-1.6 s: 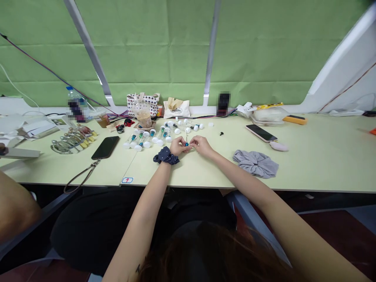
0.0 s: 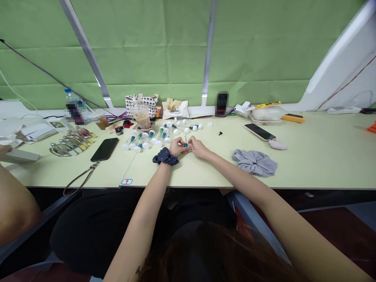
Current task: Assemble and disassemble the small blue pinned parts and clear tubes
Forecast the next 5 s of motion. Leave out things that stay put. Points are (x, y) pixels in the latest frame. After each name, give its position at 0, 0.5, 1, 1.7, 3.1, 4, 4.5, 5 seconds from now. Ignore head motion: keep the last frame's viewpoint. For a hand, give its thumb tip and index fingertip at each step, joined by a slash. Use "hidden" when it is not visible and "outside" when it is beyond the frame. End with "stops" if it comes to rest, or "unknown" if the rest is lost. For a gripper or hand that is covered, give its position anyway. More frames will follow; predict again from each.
left hand: (192, 150)/(183, 144) (192, 150)/(183, 145) (192, 151)/(183, 145) (192, 150)/(183, 145) (192, 149)/(183, 144) (189, 144)/(184, 143) (188, 144)/(185, 143) (186, 142)/(183, 142)
right hand: (189, 145)/(188, 144) (190, 143)/(189, 145) (189, 142)/(189, 147) (189, 142)/(189, 146) (192, 142)/(191, 144) (193, 143)/(192, 145) (196, 142)/(196, 142) unknown

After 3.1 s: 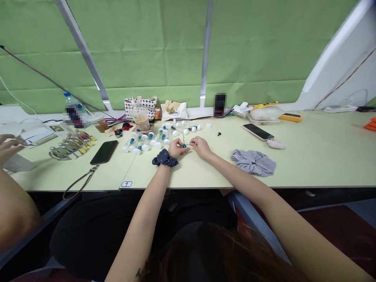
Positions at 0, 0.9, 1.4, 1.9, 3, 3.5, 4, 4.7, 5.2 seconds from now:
small black cap: (219, 134) (219, 134) (219, 134) hidden (188, 142) (188, 143) (188, 144) stops
left hand: (191, 150)/(182, 146) (188, 146)/(183, 144) stops

